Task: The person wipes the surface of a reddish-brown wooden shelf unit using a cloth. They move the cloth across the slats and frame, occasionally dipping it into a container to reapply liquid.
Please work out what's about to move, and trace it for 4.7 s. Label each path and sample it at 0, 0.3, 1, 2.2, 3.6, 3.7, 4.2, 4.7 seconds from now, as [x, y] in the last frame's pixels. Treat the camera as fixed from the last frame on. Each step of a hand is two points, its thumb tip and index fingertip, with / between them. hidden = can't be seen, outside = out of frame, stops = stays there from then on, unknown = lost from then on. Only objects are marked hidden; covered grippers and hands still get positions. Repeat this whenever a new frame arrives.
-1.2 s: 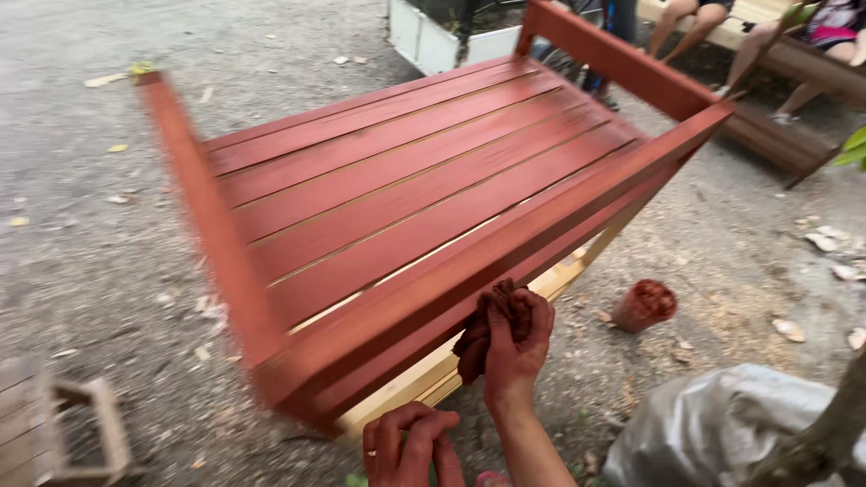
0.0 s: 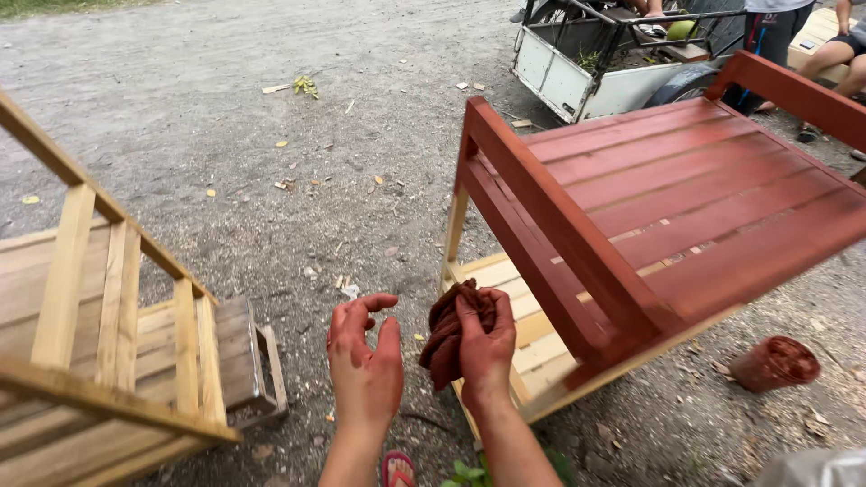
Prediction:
reddish-brown stained cloth: [452, 331] [424, 254] [427, 137] [579, 162] [567, 215] [574, 221] [648, 266] [731, 338]
left hand: [391, 323]/[390, 305] [376, 234]/[377, 226] [417, 114]/[420, 106] [600, 130]/[612, 133] [603, 198]/[616, 203] [604, 200]/[618, 206] [682, 240]/[717, 244] [737, 295]/[790, 300]
right hand: [466, 297]/[470, 295] [433, 228]/[441, 222] [441, 118]/[447, 120] [601, 158]/[609, 168] [575, 220]/[571, 223] [588, 226]/[584, 230] [679, 269]/[673, 285] [783, 342]/[798, 379]

